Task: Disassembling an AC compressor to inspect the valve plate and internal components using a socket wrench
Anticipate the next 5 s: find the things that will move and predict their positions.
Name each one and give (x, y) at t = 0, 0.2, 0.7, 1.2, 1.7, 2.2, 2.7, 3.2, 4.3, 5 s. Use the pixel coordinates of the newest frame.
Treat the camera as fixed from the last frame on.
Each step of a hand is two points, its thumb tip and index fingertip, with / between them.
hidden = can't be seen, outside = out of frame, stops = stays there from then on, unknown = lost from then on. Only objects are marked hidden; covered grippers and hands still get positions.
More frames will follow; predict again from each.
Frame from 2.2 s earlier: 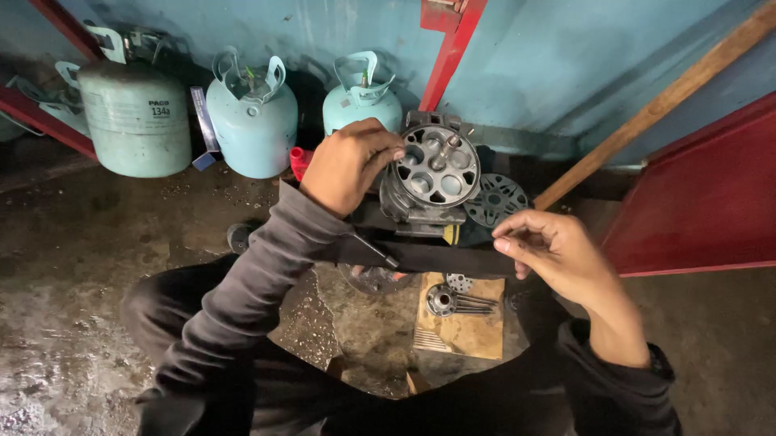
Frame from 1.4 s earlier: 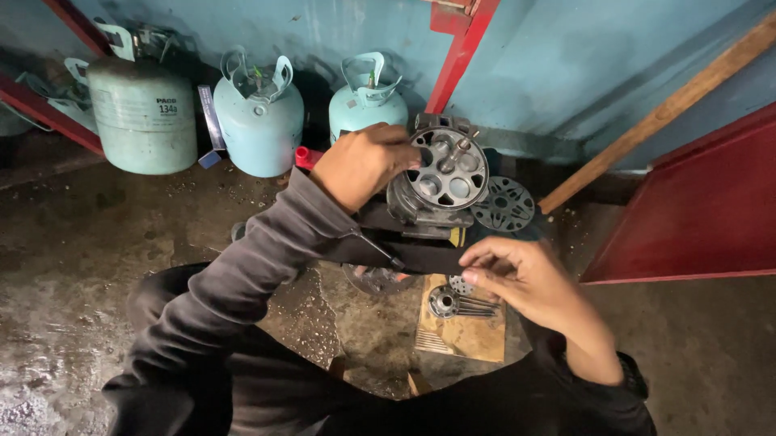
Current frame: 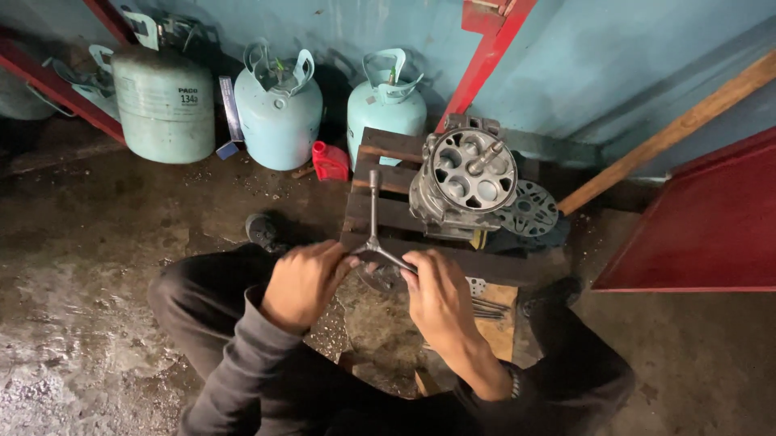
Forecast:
Y-shaped socket wrench: (372, 245) (399, 261) (444, 232) (443, 232) (515, 243) (525, 251) (511, 219) (478, 217) (548, 234) (582, 190)
left hand: (353, 260)/(341, 265) (375, 277)/(364, 277) (350, 230)/(381, 225) (352, 232)/(382, 225) (370, 227)/(393, 221) (425, 192)/(417, 151) (454, 186)/(441, 132) (453, 183)/(445, 132) (454, 188)/(445, 135) (449, 184)/(441, 134)
right hand: (403, 270)/(405, 256) (402, 277)/(408, 256) (443, 240)/(452, 226) (447, 244)/(454, 228) (510, 256)/(512, 244) (500, 243)/(519, 232) (494, 199)/(495, 180) (471, 210)/(476, 191) (535, 231)/(551, 210) (584, 177)/(565, 194)

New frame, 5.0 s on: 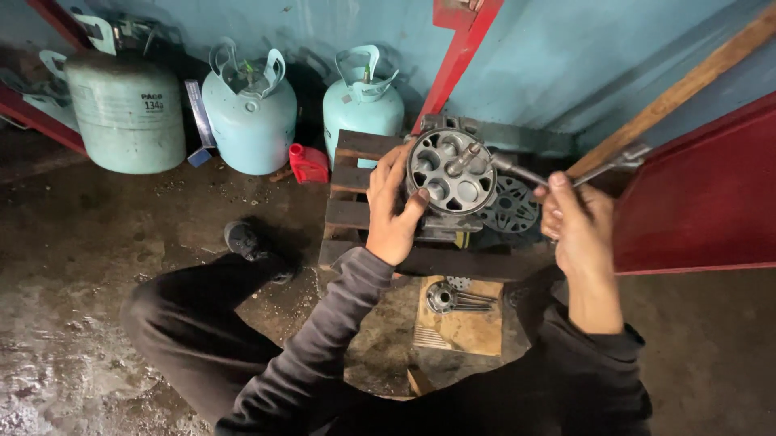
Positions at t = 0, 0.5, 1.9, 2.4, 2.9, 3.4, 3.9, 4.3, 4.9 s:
Y-shaped socket wrench: (558, 189) (561, 183) (544, 187) (544, 189) (539, 202) (582, 209) (458, 305) (371, 252) (366, 257)
left hand: (428, 189)/(417, 139) (428, 190)/(418, 140) (428, 191)/(417, 140) (426, 191)/(415, 139) (424, 190)/(413, 139) (427, 195)/(415, 149) (347, 238)/(344, 241) (382, 212)/(376, 191) (417, 182)/(417, 174)
right hand: (559, 175)/(541, 193) (558, 170)/(541, 187) (538, 176)/(522, 189) (545, 181)/(527, 183) (534, 195)/(528, 189) (577, 205)/(573, 192) (459, 316)/(456, 296) (385, 274)/(370, 261) (360, 276)/(365, 267)

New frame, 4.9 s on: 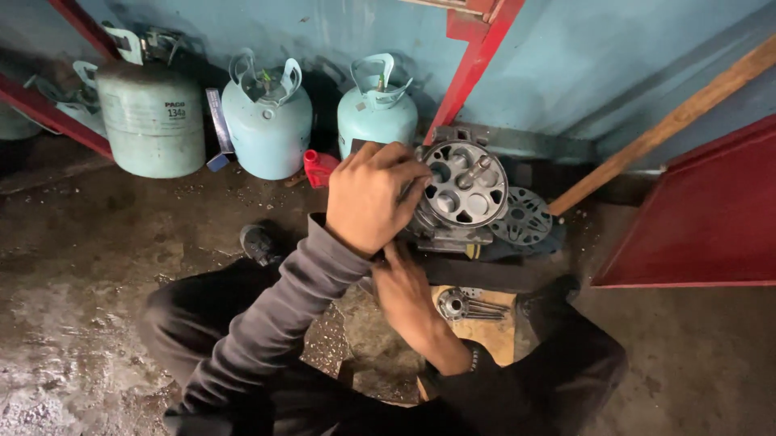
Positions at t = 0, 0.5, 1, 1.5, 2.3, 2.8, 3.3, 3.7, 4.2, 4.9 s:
round perforated metal valve plate: (521, 216) (521, 216) (521, 216) (521, 216) (512, 210) (541, 215) (518, 248) (508, 248) (497, 236) (482, 145)
left hand: (424, 183)/(424, 175) (410, 182)/(422, 174) (415, 180)/(424, 173) (412, 182)/(420, 172) (389, 229)/(389, 202) (449, 250)/(453, 226) (467, 242)/(473, 230) (453, 240)/(456, 232) (441, 221)/(445, 223) (426, 145)/(428, 148)
right hand: (369, 276)/(373, 267) (381, 294)/(373, 258) (500, 183)/(502, 175) (502, 181)/(489, 178) (530, 219)/(538, 212) (569, 241)/(574, 228) (566, 264)/(558, 244) (555, 262)/(548, 252) (538, 241)/(534, 240) (528, 135)/(524, 139)

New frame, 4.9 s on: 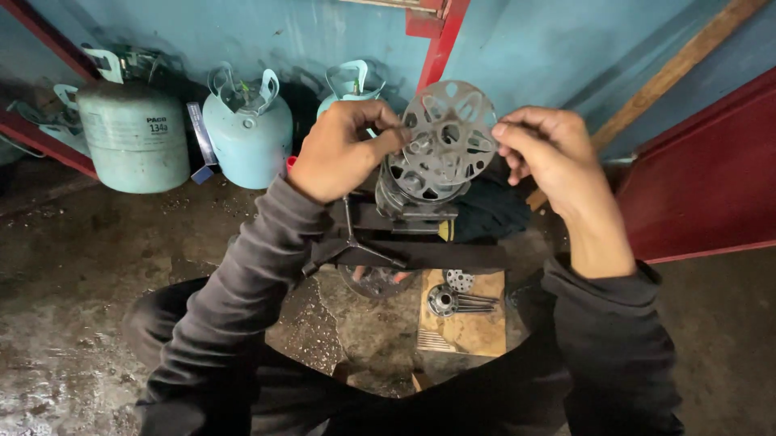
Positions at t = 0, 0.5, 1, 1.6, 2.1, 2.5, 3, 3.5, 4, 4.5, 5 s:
round perforated metal valve plate: (449, 133) (438, 146) (435, 159) (432, 164) (428, 165) (432, 168) (432, 167) (433, 168) (432, 166) (440, 156) (445, 143)
left hand: (401, 140)/(403, 143) (396, 156)/(397, 161) (391, 165)/(395, 169) (391, 165)/(388, 169) (394, 165)/(388, 165) (393, 165)/(387, 163) (397, 167)/(393, 161) (395, 169)/(392, 165) (395, 169)/(390, 165) (406, 172)/(400, 177) (414, 174)/(409, 182)
right hand: (498, 126)/(495, 130) (482, 139)/(479, 142) (477, 155)/(478, 164) (473, 164)/(477, 168) (467, 167)/(472, 168) (472, 168)/(476, 170) (473, 169)/(477, 170) (476, 168)/(479, 172) (474, 167)/(478, 170) (477, 133)/(478, 140) (476, 109)/(476, 115)

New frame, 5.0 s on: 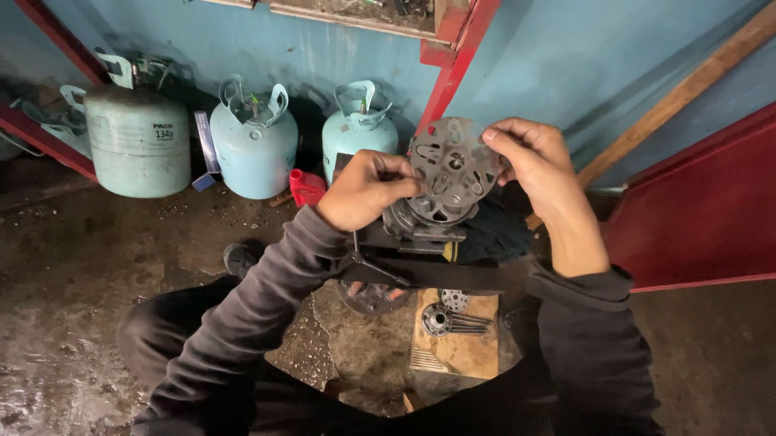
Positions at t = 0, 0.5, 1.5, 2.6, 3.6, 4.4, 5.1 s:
round perforated metal valve plate: (455, 161) (466, 145) (458, 171) (450, 158) (445, 169) (439, 183) (441, 187)
left hand: (425, 188)/(419, 196) (443, 199)/(435, 200) (419, 159)/(425, 160) (401, 169)/(404, 166) (413, 170)/(408, 174) (407, 185)/(395, 188) (404, 187)/(394, 188)
right hand: (485, 131)/(484, 136) (468, 187)/(465, 184) (501, 185)/(496, 177) (495, 158)/(493, 160) (486, 169)/(485, 174) (476, 183)/(479, 184) (476, 188)/(479, 189)

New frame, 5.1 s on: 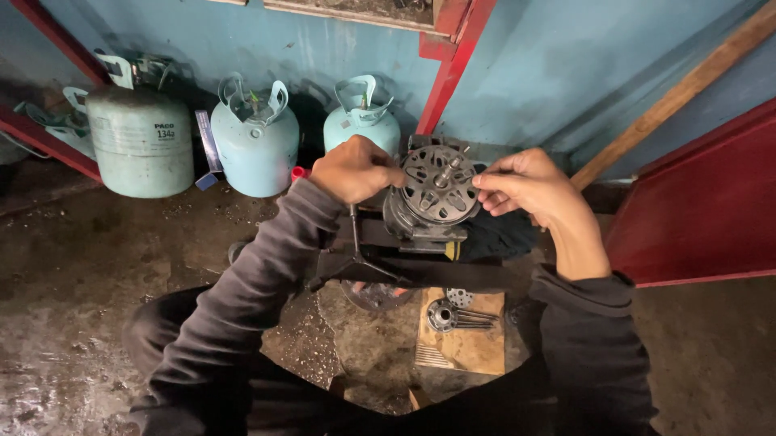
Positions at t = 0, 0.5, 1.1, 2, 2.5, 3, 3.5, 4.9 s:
left hand: (402, 184)/(393, 184) (401, 185)/(395, 180) (401, 189)/(395, 181) (396, 186)/(393, 183) (402, 188)/(400, 182) (397, 186)/(395, 179) (390, 184)/(392, 181) (383, 211)/(392, 195)
right hand: (477, 183)/(480, 184) (474, 185)/(480, 190) (477, 189)/(480, 196) (475, 190)/(481, 195) (476, 190)/(480, 197) (476, 192)/(476, 198) (477, 189)/(478, 196) (494, 218)/(488, 213)

